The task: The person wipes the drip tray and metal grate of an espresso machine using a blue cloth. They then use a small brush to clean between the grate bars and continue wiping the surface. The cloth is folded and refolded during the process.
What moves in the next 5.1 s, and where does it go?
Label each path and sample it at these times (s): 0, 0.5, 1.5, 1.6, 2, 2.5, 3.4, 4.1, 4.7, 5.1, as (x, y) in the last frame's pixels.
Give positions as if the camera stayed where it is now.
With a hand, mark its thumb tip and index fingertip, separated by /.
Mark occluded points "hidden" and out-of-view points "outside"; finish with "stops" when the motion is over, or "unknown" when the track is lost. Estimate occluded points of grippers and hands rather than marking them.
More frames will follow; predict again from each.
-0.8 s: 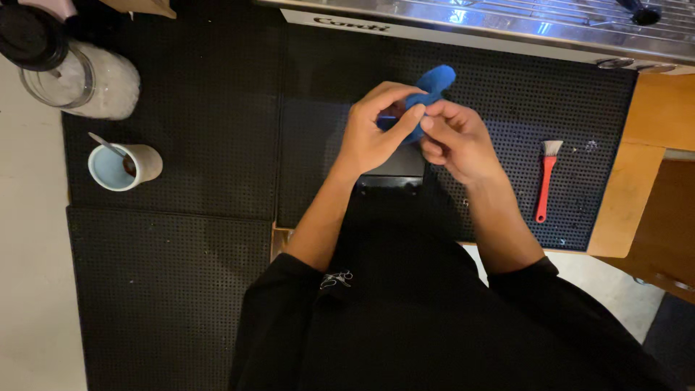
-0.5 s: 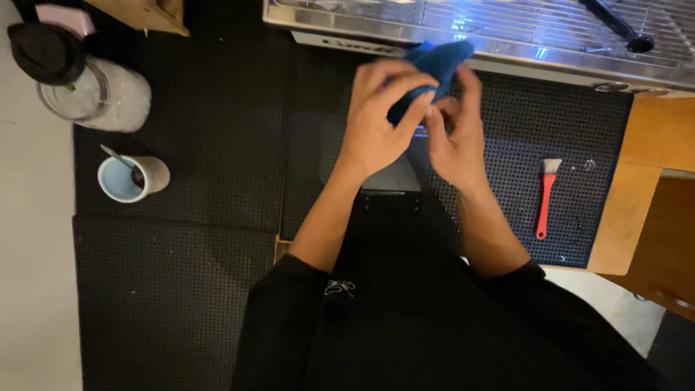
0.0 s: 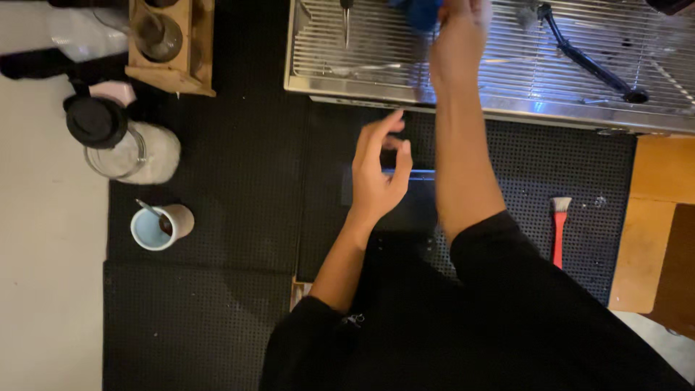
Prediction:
blue cloth: (419, 13) (397, 16) (459, 44) (448, 43) (460, 41) (450, 34) (471, 3) (417, 158) (442, 176) (486, 190)
left hand: (405, 144)/(398, 112) (369, 150)/(369, 133) (364, 150)/(362, 139) (364, 150)/(363, 140) (362, 151)/(362, 142) (365, 154)/(367, 147) (383, 159)/(385, 154) (438, 189)/(441, 168) (462, 199)/(447, 167) (586, 322)/(578, 318)
right hand: outside outside (502, 4)/(477, 9) (496, 3)/outside outside (482, 19)/outside (482, 5)/outside (444, 204)/(455, 184) (476, 264)/(494, 245) (577, 352)/(579, 336)

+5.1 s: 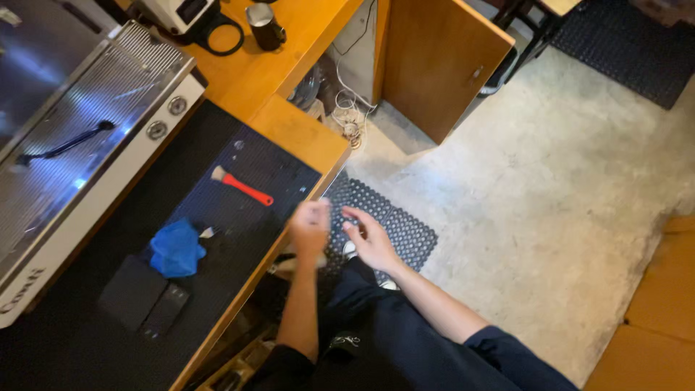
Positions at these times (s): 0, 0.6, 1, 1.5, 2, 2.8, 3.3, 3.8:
wooden swing door: (440, 65) (440, 65) (440, 65) (418, 61) (407, 62) (423, 52) (430, 52) (425, 63)
left hand: (323, 205)/(323, 208) (453, 130)/(459, 142) (477, 95)/(477, 106) (479, 47)/(454, 55) (459, 34)/(433, 38) (459, 26)/(454, 35) (455, 44)/(443, 53) (446, 77)/(440, 79)
right hand: (346, 227)/(343, 213) (455, 138)/(455, 131) (482, 104)/(476, 103) (516, 23)/(511, 26) (510, 25)/(504, 32) outside outside unknown

